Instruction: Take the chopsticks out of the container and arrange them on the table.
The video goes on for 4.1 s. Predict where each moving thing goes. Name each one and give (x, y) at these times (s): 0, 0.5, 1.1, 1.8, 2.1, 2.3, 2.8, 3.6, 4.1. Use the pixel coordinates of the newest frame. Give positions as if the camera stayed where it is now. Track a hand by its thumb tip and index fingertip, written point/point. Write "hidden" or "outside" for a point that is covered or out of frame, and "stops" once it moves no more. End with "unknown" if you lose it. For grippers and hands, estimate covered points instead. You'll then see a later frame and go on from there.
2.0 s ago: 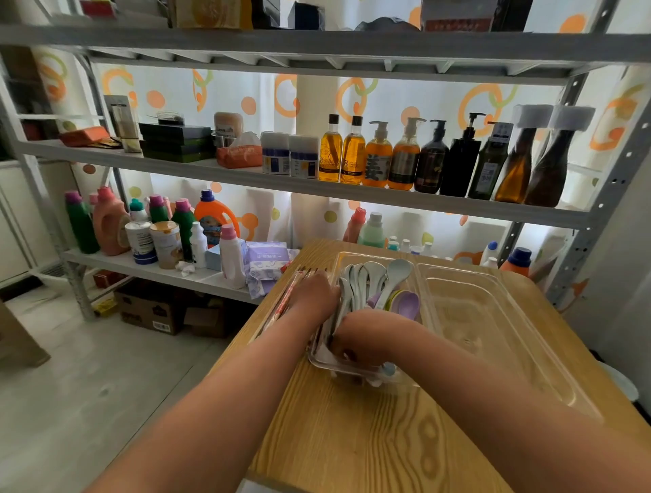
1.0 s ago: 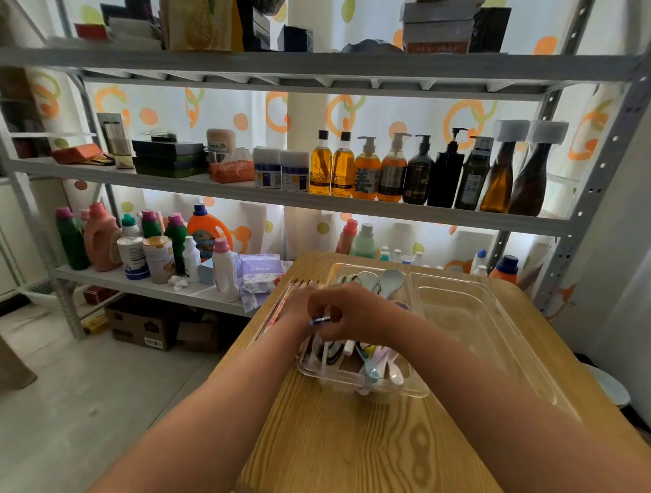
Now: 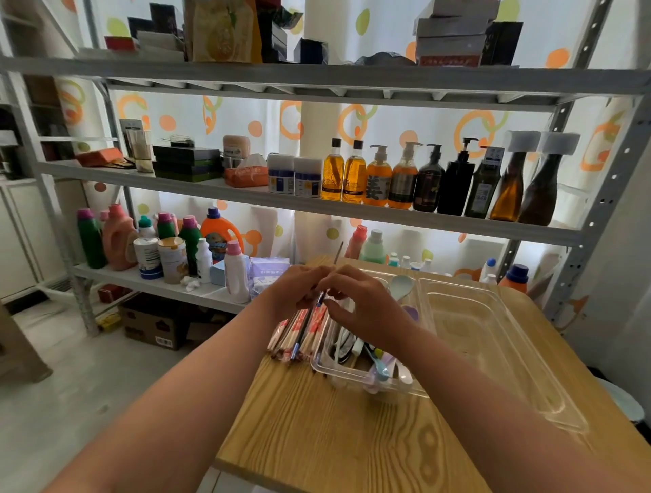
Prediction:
dark chopstick with blue end: (329, 278) (306, 319) stops
light wooden chopstick: hidden hidden hidden (351, 342) (351, 278) (358, 281) (373, 257) (296, 318) hidden
left hand: (330, 270)/(330, 282) (310, 298)/(296, 308) (306, 288)/(298, 297) (335, 297)/(330, 308) (336, 298)/(331, 310) (337, 299)/(331, 301) (358, 282)/(356, 295) (319, 289)/(313, 295) (319, 285)/(313, 297)
right hand: (323, 299)/(316, 285) (350, 359)/(335, 352) (333, 346)/(337, 347) (341, 345)/(331, 341) (350, 281)/(352, 273) (354, 289)/(353, 278) (368, 268)/(365, 263) (384, 274)/(377, 278) (396, 309)/(393, 321)

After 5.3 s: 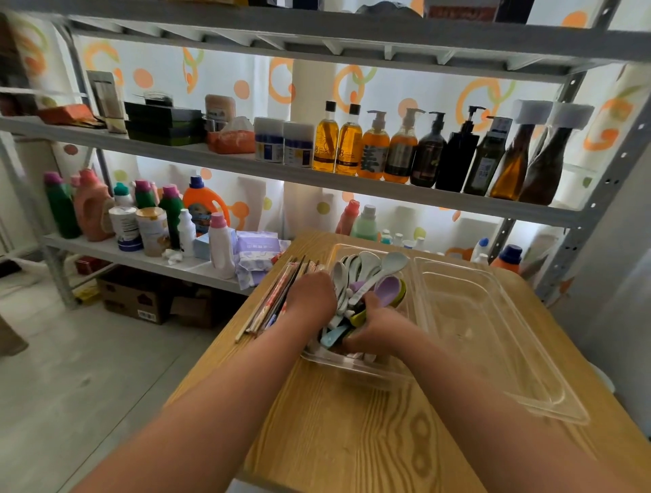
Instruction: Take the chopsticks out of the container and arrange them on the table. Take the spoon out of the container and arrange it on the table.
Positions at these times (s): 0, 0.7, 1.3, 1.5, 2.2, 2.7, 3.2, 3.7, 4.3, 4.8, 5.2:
whitish plastic spoon: hidden hidden (379, 359) (375, 357) (394, 326) (414, 317) (421, 309) (523, 287) (531, 337) stops
lavender plastic spoon: (384, 296) (386, 309) (433, 316) stops
left hand: (325, 281)/(324, 280) (327, 280)/(325, 279) (331, 278)/(341, 261) (329, 279)/(340, 261) (334, 279)/(336, 271) (332, 282)/(336, 270) (385, 259)/(383, 254) (446, 294)/(433, 281) (435, 304)/(430, 279) (436, 304)/(429, 283) (437, 307)/(430, 285)
right hand: (343, 344)/(359, 292) (382, 309)/(378, 292) (372, 335)/(382, 340) (370, 337)/(381, 342) (388, 346)/(391, 320) (410, 328)/(410, 322) (418, 323)/(418, 321) (520, 298)/(516, 289) (525, 335)/(520, 328) (521, 338)/(511, 339) (519, 337)/(512, 337)

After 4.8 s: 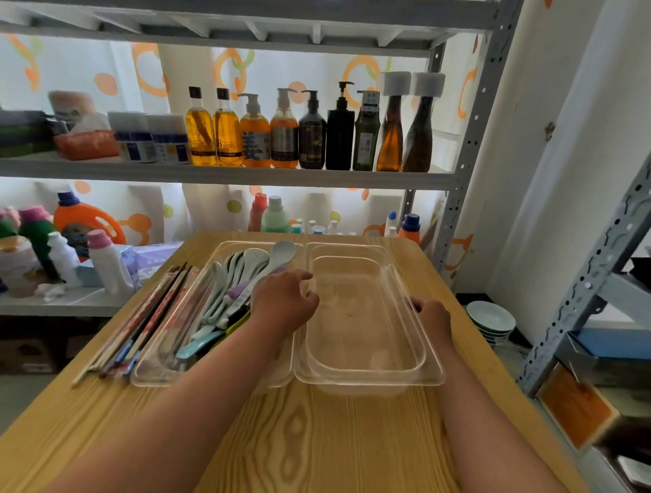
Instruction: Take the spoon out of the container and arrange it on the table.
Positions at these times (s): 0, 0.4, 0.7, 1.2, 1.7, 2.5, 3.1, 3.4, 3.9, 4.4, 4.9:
whitish plastic spoon: (407, 303) (406, 304) (408, 303) (400, 304) (392, 304) stops
lavender plastic spoon: (154, 321) (154, 321) (154, 321) (154, 321) (154, 321) (184, 302) (225, 280) (342, 247) (412, 285) (411, 304) (405, 301)
left hand: (315, 288)/(310, 267) (315, 291)/(310, 269) (317, 291)/(309, 270) (299, 267)/(304, 264) (218, 263)/(227, 268) (218, 281)/(228, 284) (266, 261)/(271, 261) (323, 265)/(315, 255) (313, 291)/(332, 265) (314, 290)/(333, 270) (312, 290)/(332, 274)
right hand: (401, 304)/(395, 306) (399, 303)/(395, 304) (410, 294)/(406, 292) (368, 265)/(364, 260) (254, 300)/(254, 296) (228, 319)/(249, 304) (281, 283)/(284, 299) (356, 248)/(353, 249) (409, 293)/(408, 312) (402, 308)/(396, 313) (403, 309)/(396, 317)

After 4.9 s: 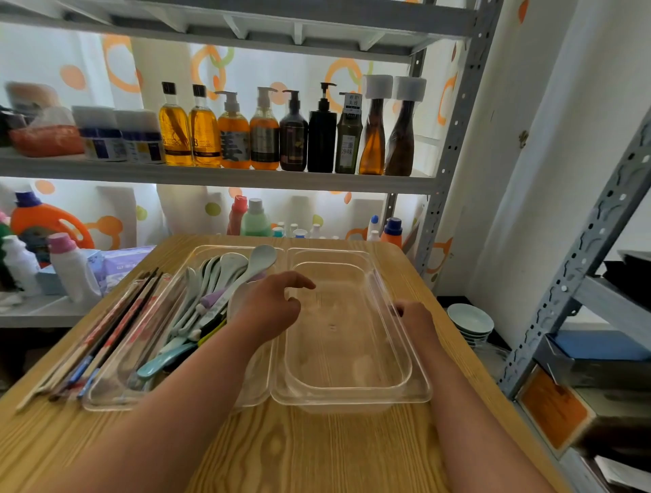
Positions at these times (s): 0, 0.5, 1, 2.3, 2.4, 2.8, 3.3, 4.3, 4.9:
pale pink plastic spoon: (238, 303) (238, 303) (238, 303) (238, 303) (238, 303) (238, 303) (239, 309) (392, 259) (394, 299)
left hand: (293, 297)/(314, 280) (294, 297)/(315, 282) (294, 296)/(314, 283) (286, 265)/(300, 262) (271, 263)/(283, 260) (226, 302)/(224, 297) (220, 302)/(225, 300) (302, 288)/(301, 268) (296, 292)/(306, 278)
right hand: (386, 315)/(380, 323) (378, 310)/(371, 306) (381, 305)/(375, 299) (378, 274)/(366, 269) (353, 277)/(343, 269) (240, 329)/(244, 326) (229, 331)/(241, 315) (385, 259)/(382, 246) (389, 310)/(390, 319)

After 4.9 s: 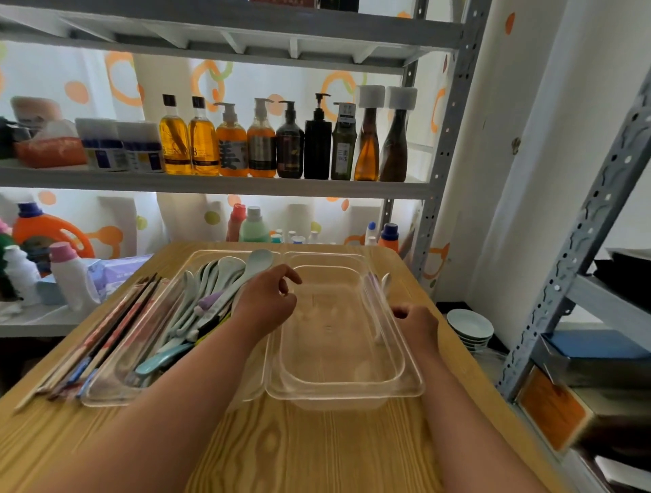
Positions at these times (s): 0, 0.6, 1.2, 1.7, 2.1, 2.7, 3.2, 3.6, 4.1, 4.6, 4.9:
pale pink plastic spoon: (389, 300) (385, 310) (382, 309) stops
pale pink plastic spoon: hidden hidden hidden hidden hidden (184, 311) (184, 311) (170, 316) (127, 351) (202, 321) (240, 273)
left hand: (292, 294)/(301, 279) (292, 292)/(301, 281) (289, 293)/(302, 283) (290, 293)/(300, 283) (290, 292)/(295, 285) (238, 290)/(238, 289) (215, 320)/(222, 307) (198, 312)/(218, 301) (207, 314)/(209, 302) (234, 296)/(225, 317) (247, 279)/(240, 295)
right hand: (383, 310)/(384, 320) (381, 327)/(379, 327) (376, 320)/(373, 319) (382, 309)/(379, 309) (402, 299)/(393, 294) (286, 280)/(280, 278) (223, 318)/(216, 315) (205, 357)/(195, 347) (187, 338)/(177, 318) (240, 311)/(237, 304) (281, 271)/(273, 274)

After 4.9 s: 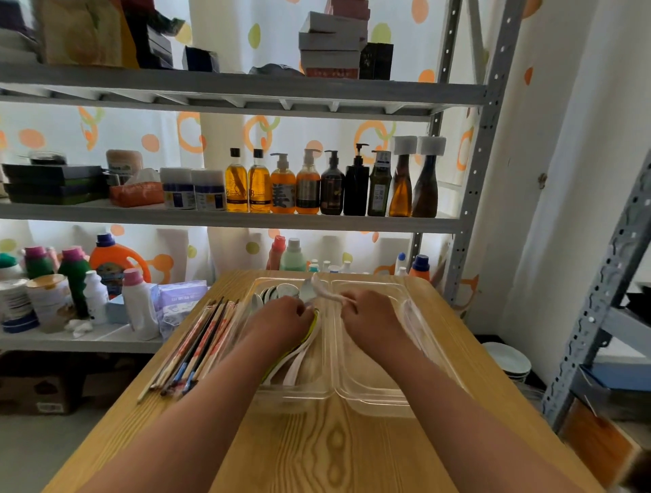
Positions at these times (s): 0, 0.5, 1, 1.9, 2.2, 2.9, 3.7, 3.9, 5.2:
pale pink plastic spoon: (331, 295) (443, 292) (437, 328) (431, 328) (429, 329) stops
left hand: (314, 302)/(305, 315) (359, 307)/(349, 307) (345, 312)/(340, 308) (344, 311)/(341, 308) (345, 311)/(341, 308) (345, 311)/(341, 309) (347, 308)/(342, 306) (333, 304)/(329, 304) (280, 309)/(279, 306)
right hand: (344, 296)/(336, 298) (452, 300)/(441, 296) (448, 336)/(442, 330) (421, 338)/(418, 331) (421, 341)/(414, 336) (422, 345)/(422, 321) (440, 309)/(424, 302) (406, 305)/(393, 295) (277, 372)/(265, 354)

